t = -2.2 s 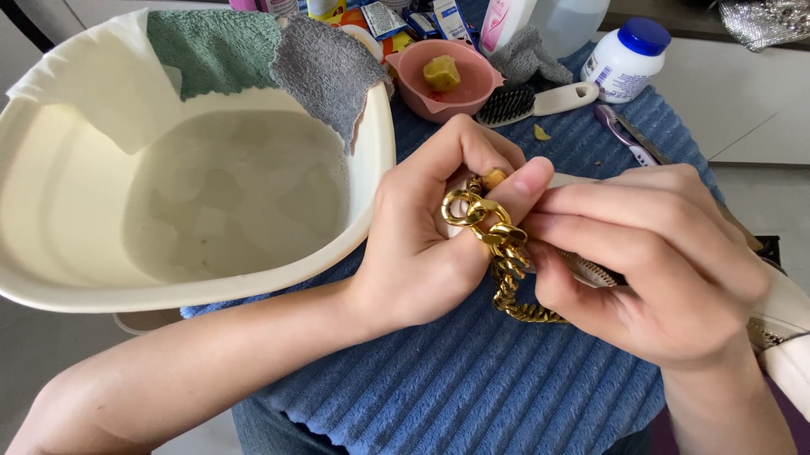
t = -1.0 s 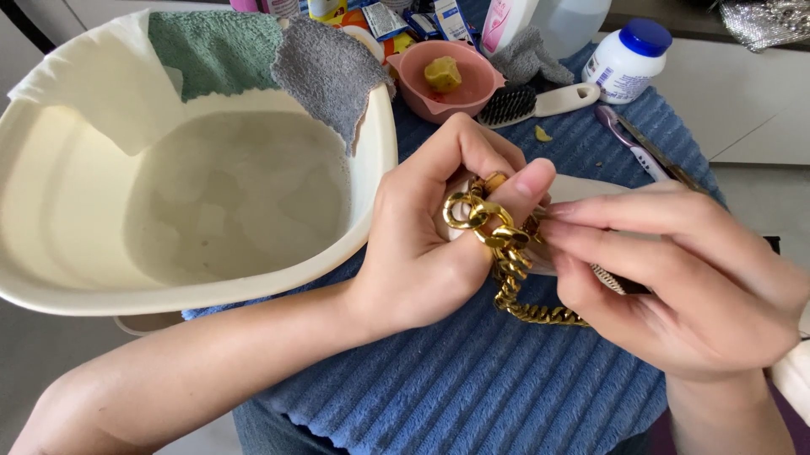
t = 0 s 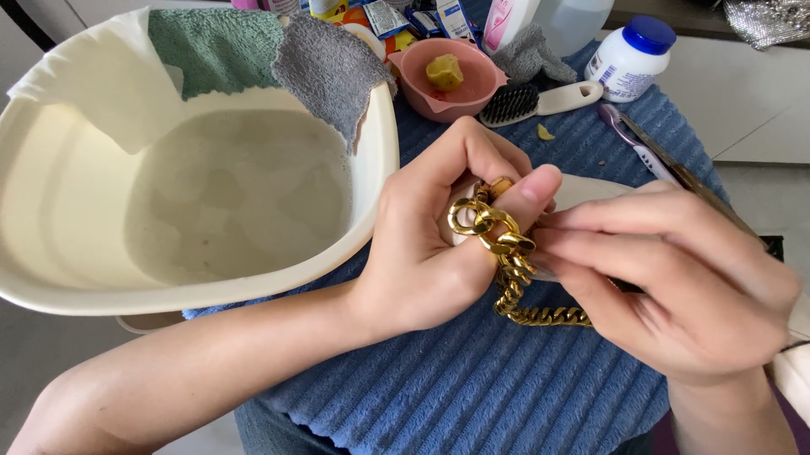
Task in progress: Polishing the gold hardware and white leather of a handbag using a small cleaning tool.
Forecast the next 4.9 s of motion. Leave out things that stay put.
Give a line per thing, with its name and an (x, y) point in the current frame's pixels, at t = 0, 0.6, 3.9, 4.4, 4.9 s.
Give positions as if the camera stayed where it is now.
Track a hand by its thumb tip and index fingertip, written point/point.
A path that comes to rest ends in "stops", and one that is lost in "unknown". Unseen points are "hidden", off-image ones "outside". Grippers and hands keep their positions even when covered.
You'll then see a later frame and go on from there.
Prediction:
white quilted handbag with gold chain: (607, 234) (625, 240) (671, 227) (654, 228) (645, 243)
small yellow wax piece: hidden hidden hidden (566, 217) (614, 196)
left hand: (539, 179)/(500, 206) (512, 229)/(523, 194) (467, 347)/(442, 201) (501, 246)/(516, 213) (576, 287)/(566, 232)
right hand: (536, 242)/(552, 230) (531, 232)/(543, 237) (519, 251)/(520, 231) (550, 226)/(569, 204) (597, 219)/(617, 192)

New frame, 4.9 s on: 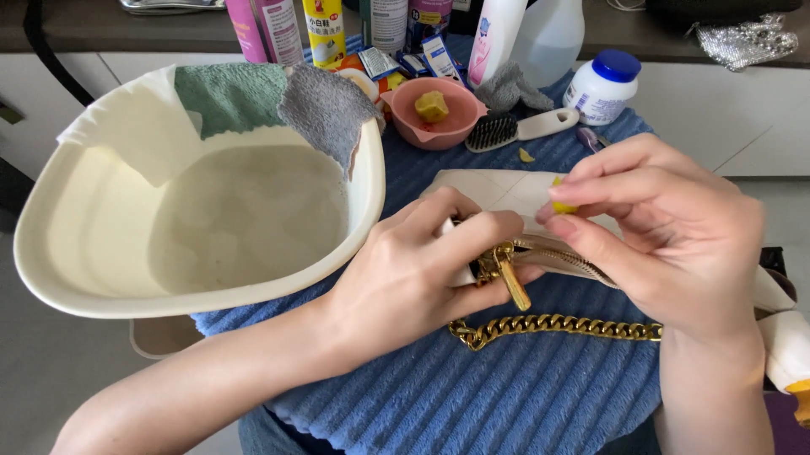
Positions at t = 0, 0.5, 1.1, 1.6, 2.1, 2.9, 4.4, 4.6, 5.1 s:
white quilted handbag with gold chain: (582, 234) (595, 245) (595, 238) (587, 242) (593, 245) (564, 191) (537, 197) stops
small yellow wax piece: (562, 198) (559, 233) (530, 264) (547, 277) (550, 266) (514, 144) (490, 243) (496, 239) (495, 236)
left hand: (531, 275)/(518, 228) (506, 235)/(483, 238) (503, 233)/(482, 239) (499, 239)/(477, 244) (499, 242)/(479, 241) (470, 268)/(497, 230) (481, 264)/(476, 228) (483, 263)/(477, 226) (470, 261)/(474, 227)
right hand: (551, 219)/(562, 194) (546, 250)/(562, 229) (544, 269)/(540, 244) (562, 277)/(568, 269) (564, 269)/(564, 255) (526, 144)/(524, 130) (500, 266)/(498, 247) (502, 266)/(497, 254) (510, 258)/(501, 243)

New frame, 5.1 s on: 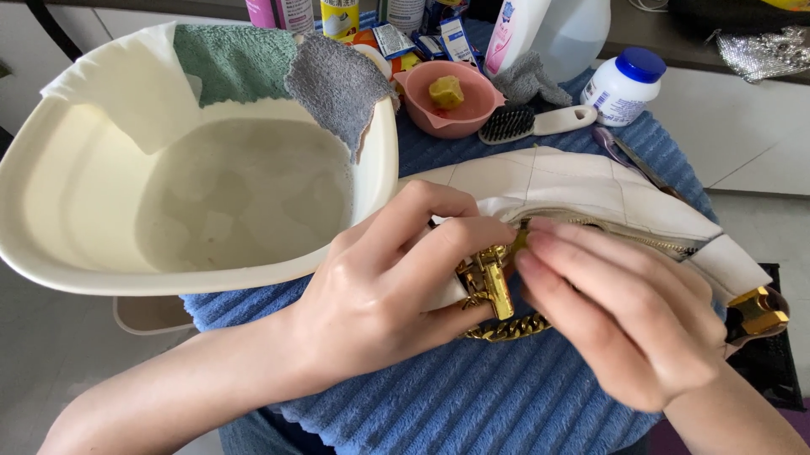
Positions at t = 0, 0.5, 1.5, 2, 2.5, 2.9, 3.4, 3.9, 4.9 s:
white quilted handbag with gold chain: (576, 202) (577, 201) (575, 200) (581, 198) (565, 205) (553, 214) (564, 211) (567, 216) (541, 220)
small yellow wax piece: (519, 241) (511, 257) (527, 239) (527, 229) (571, 203) (570, 195) (584, 177) (578, 245) (495, 288)
left hand: (489, 267)/(500, 231) (496, 270)/(503, 230) (492, 272)/(504, 235) (486, 270)/(510, 240) (549, 283)/(515, 295) (534, 329)/(503, 310) (513, 239)/(526, 265) (511, 269)/(522, 259) (478, 269)/(481, 268)
right hand: (534, 266)/(526, 250) (529, 286)/(519, 270) (520, 284)/(530, 257) (520, 268)/(532, 242) (574, 202)/(597, 203) (573, 191)/(601, 197) (583, 183)/(603, 170) (589, 240)/(602, 236) (512, 287)/(506, 270)

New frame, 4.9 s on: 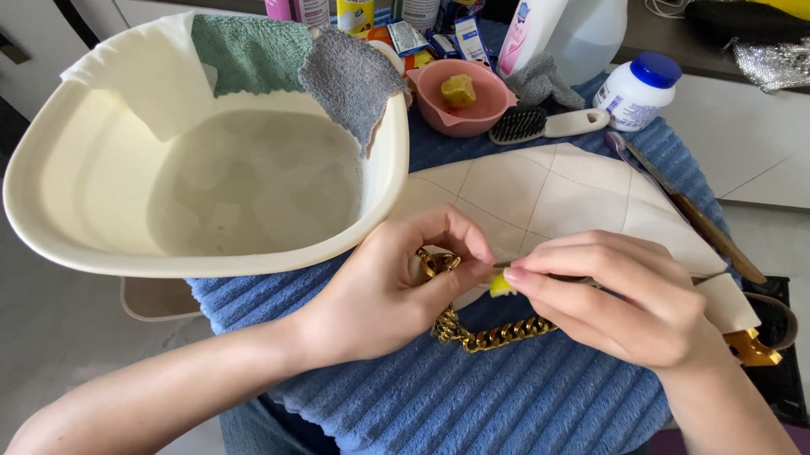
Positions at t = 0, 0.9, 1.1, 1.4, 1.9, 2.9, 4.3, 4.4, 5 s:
white quilted handbag with gold chain: (551, 217) (538, 216) (545, 213) (543, 211) (541, 211) (545, 211) (531, 243) stops
small yellow wax piece: (501, 284) (509, 273) (509, 271) (501, 274) (526, 270) (544, 269) (566, 323) (566, 324) (566, 316)
left hand: (484, 264)/(488, 264) (482, 260)/(482, 265) (482, 261)/(482, 269) (483, 262)/(481, 269) (482, 263)/(480, 272) (482, 264)/(481, 273) (531, 440)/(477, 371) (522, 383)/(487, 363) (476, 325)/(496, 325)
right hand: (518, 284)/(512, 267) (525, 260)/(523, 262) (520, 264)/(519, 261) (516, 268)/(516, 261) (526, 261)/(538, 263) (542, 251)/(554, 260) (581, 320)/(569, 305) stops

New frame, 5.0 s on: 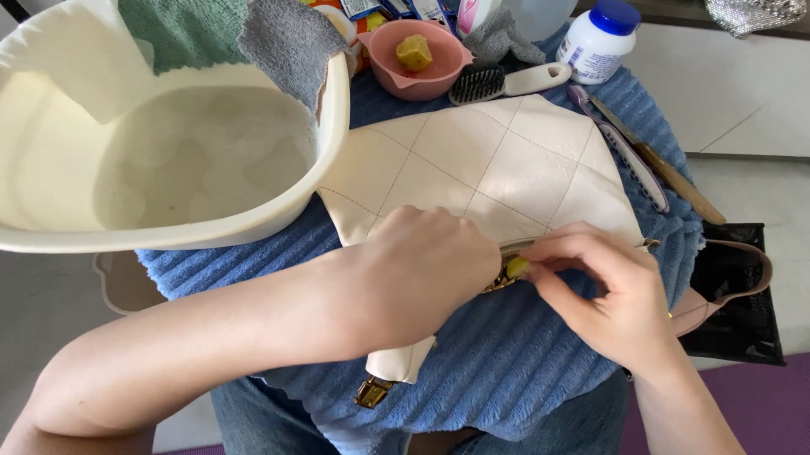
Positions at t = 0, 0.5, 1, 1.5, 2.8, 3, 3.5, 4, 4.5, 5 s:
white quilted handbag with gold chain: (481, 192) (495, 174) (520, 145) (533, 140) (531, 138) (528, 140) (520, 137) (525, 131) (520, 132) (529, 133)
small yellow wax piece: (516, 267) (588, 230) (527, 197) (531, 188) (542, 190) (541, 181) (536, 179) (565, 177) (548, 189) (560, 188)
left hand: (434, 285)/(455, 283) (480, 237)/(479, 252) (506, 188)/(509, 181) (512, 184)/(509, 189) (509, 187)/(516, 203) (505, 188)/(517, 201) (502, 183)/(513, 196) (500, 182)/(515, 199) (505, 177)/(515, 196) (509, 174)/(513, 194)
right hand: (527, 267)/(522, 258) (596, 223)/(604, 219) (541, 205)/(552, 196) (541, 203)/(543, 207) (554, 204)/(557, 209) (538, 202)/(551, 202) (531, 189)/(534, 192) (586, 171)/(583, 167) (557, 200)/(557, 198) (571, 194)/(566, 195)

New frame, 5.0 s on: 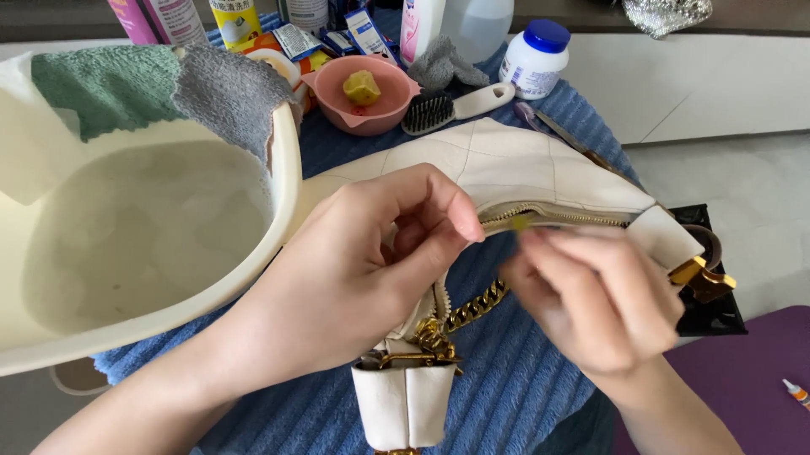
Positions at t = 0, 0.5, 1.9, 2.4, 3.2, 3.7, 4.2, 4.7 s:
white quilted handbag with gold chain: (481, 183) (482, 182) (458, 211) (488, 187) (508, 179) (503, 170) (496, 170) (490, 170)
small yellow wax piece: (520, 224) (516, 223) (531, 217) (583, 184) (554, 208) (538, 208) (564, 206) (551, 208)
left hand: (467, 226)/(474, 246) (467, 228)/(476, 250) (500, 242)/(505, 275) (524, 235)/(501, 240) (532, 226)/(496, 253) (525, 223)/(507, 246) (524, 228)/(497, 247) (514, 229)/(498, 241)
right hand: (531, 229)/(526, 231) (540, 220)/(529, 224) (554, 213)/(549, 213) (604, 180)/(609, 186) (572, 219)/(564, 215) (550, 227)/(553, 219) (576, 208)/(575, 212) (581, 215)/(573, 218)

